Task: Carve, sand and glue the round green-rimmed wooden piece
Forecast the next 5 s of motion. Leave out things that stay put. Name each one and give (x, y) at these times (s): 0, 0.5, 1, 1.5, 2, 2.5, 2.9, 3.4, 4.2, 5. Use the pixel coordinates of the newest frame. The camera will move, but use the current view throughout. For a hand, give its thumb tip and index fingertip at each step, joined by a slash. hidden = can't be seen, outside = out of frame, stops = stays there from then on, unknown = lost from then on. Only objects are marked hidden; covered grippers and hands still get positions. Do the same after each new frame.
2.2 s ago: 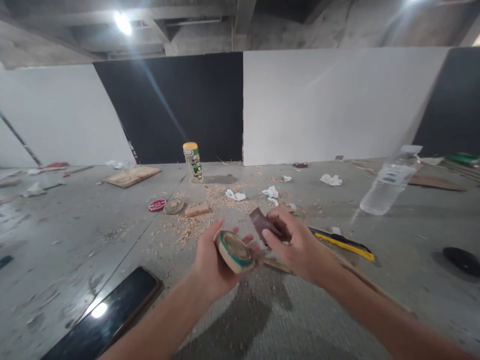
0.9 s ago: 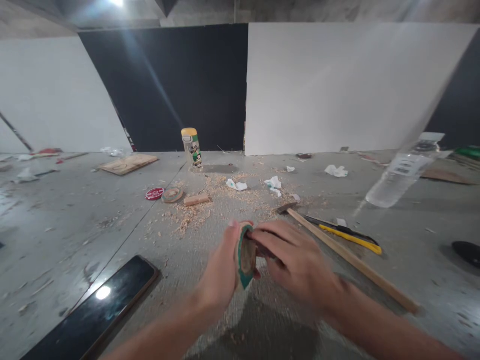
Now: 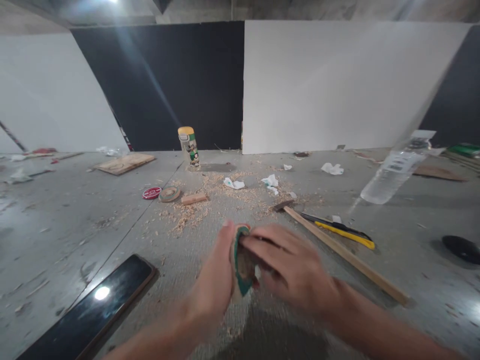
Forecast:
round green-rimmed wooden piece: (242, 262) (242, 262) (245, 269) (240, 273) (242, 277) (241, 272) (244, 258) (242, 264) (240, 263) (244, 271)
folded dark brown sandpaper: (255, 252) (254, 258) (257, 263) (254, 285) (254, 286) (260, 271) (265, 246) (261, 256) (250, 268) (257, 266)
left hand: (232, 223)/(257, 239) (232, 225)/(255, 245) (239, 226)/(254, 255) (240, 229)/(265, 263) (236, 233)/(271, 266) (237, 229)/(270, 263) (248, 226)/(257, 227) (233, 216)/(255, 225) (225, 215)/(269, 240) (230, 221)/(264, 261)
right hand: (263, 259)/(239, 250) (262, 263)/(238, 253) (256, 267)/(237, 257) (251, 287)/(235, 268) (252, 285)/(236, 269) (257, 269)/(237, 263) (266, 240)/(245, 240) (264, 249)/(243, 247) (259, 270)/(238, 261) (256, 269)/(237, 259)

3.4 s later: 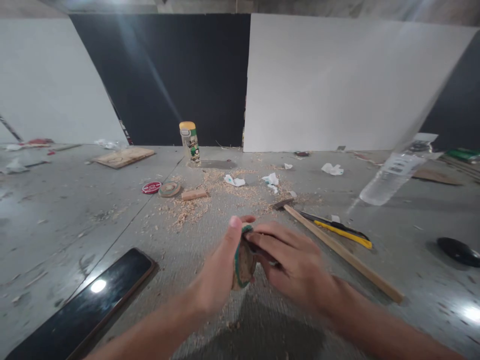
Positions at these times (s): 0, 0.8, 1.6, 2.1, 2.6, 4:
round green-rimmed wooden piece: (244, 259) (242, 259) (244, 267) (246, 264) (228, 223) (226, 223)
folded dark brown sandpaper: (263, 252) (252, 263) (259, 262) (262, 248) (262, 223) (261, 237)
left hand: (236, 212)/(256, 222) (227, 211)/(271, 237) (231, 217)/(265, 257) (232, 215)/(264, 249) (258, 226)/(240, 204) (253, 232)/(243, 198)
right hand: (266, 245)/(245, 243) (261, 265)/(240, 256) (258, 265)/(239, 255) (260, 242)/(246, 242) (265, 220)/(261, 223) (250, 245)/(254, 240)

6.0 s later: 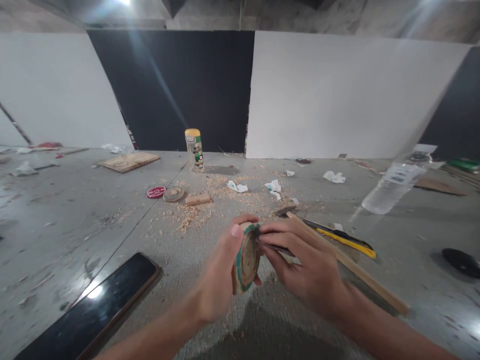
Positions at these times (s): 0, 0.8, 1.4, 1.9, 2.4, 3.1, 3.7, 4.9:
round green-rimmed wooden piece: (246, 257) (248, 266) (243, 268) (248, 262) (250, 256) (248, 270) stops
folded dark brown sandpaper: (270, 244) (254, 250) (247, 268) (254, 251) hidden hidden hidden hidden
left hand: (240, 220)/(257, 222) (240, 219)/(270, 243) (237, 217)/(272, 252) (249, 232)/(263, 250) (253, 228)/(262, 228) (241, 225)/(269, 251) stops
right hand: (266, 243)/(260, 246) (267, 261)/(250, 258) (270, 286)/(247, 279) (269, 260)/(249, 258) (271, 245)/(257, 246) (274, 254)/(253, 258) (272, 252)/(251, 250) (268, 257)/(249, 258)

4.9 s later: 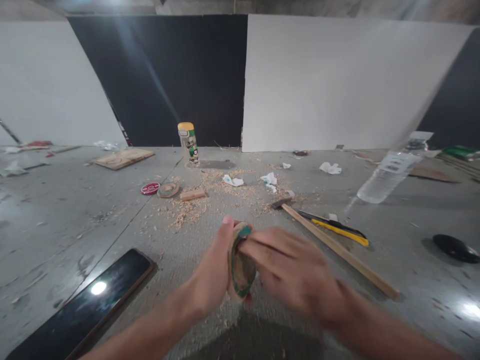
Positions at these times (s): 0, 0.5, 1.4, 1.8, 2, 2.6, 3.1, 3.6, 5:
round green-rimmed wooden piece: (241, 262) (241, 258) (241, 256) (241, 254) (237, 249) (228, 251) (220, 280) (213, 238) (224, 269)
folded dark brown sandpaper: hidden (251, 238) (266, 248) (258, 242) (270, 232) (259, 226) (258, 235) (251, 227) (263, 226)
left hand: (234, 217)/(260, 241) (231, 213)/(257, 229) (228, 220)/(247, 222) (228, 220)/(247, 223) (232, 216)/(246, 218) (244, 223)/(244, 221) (256, 237)/(252, 251) (243, 227)/(243, 211) (236, 214)/(246, 227)
right hand: (259, 248)/(241, 250) (259, 239)/(243, 243) (256, 239)/(243, 248) (258, 238)/(245, 245) (259, 224)/(253, 228) (267, 221)/(268, 222) (259, 224)/(261, 222) (256, 233)/(254, 222) (258, 227)/(258, 233)

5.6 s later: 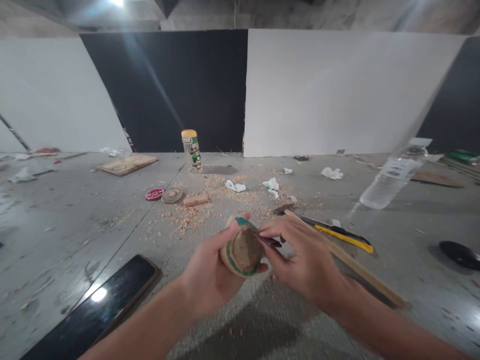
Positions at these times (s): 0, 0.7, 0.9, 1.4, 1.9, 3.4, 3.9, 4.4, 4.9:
round green-rimmed wooden piece: (241, 247) (245, 259) (244, 257) (245, 263) (244, 264) (245, 278) (243, 281) (243, 280) (243, 277)
folded dark brown sandpaper: (266, 240) (266, 246) (270, 248) (255, 242) hidden (260, 253) (257, 259) (258, 262) (254, 250)
left hand: (236, 221)/(249, 218) (239, 223)/(259, 225) (240, 223)/(257, 224) (241, 225)/(265, 232) (242, 228)/(258, 230) (247, 238)/(248, 263) (246, 240)/(246, 263) (246, 241)/(243, 262) (245, 242)/(243, 260)
right hand: (264, 242)/(261, 247) (269, 244)/(252, 244) (264, 242)/(252, 238) (268, 254)/(245, 255) (270, 258)/(244, 257) (262, 268)/(242, 271) (262, 268)/(242, 270) stops

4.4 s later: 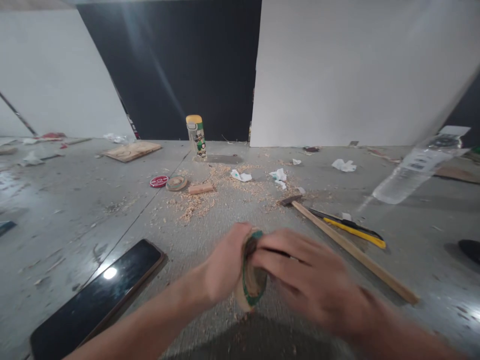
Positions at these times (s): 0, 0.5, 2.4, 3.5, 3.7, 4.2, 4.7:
round green-rimmed wooden piece: (251, 270) (250, 267) (256, 264) (244, 225) (232, 232) (245, 235) (255, 246)
folded dark brown sandpaper: (269, 253) (264, 241) (304, 219) (295, 255) (313, 238) (284, 230) (270, 234)
left hand: (255, 231)/(251, 252) (254, 233)/(251, 250) (259, 223)/(280, 247) (258, 226)/(259, 203) (243, 240)/(240, 220) (238, 193)/(269, 213) (251, 206)/(287, 221)
right hand: (272, 258)/(251, 263) (271, 256)/(252, 260) (288, 223)/(286, 222) (288, 246)/(268, 239) (296, 233)/(279, 223) (277, 235)/(268, 235) (286, 245)/(262, 243)

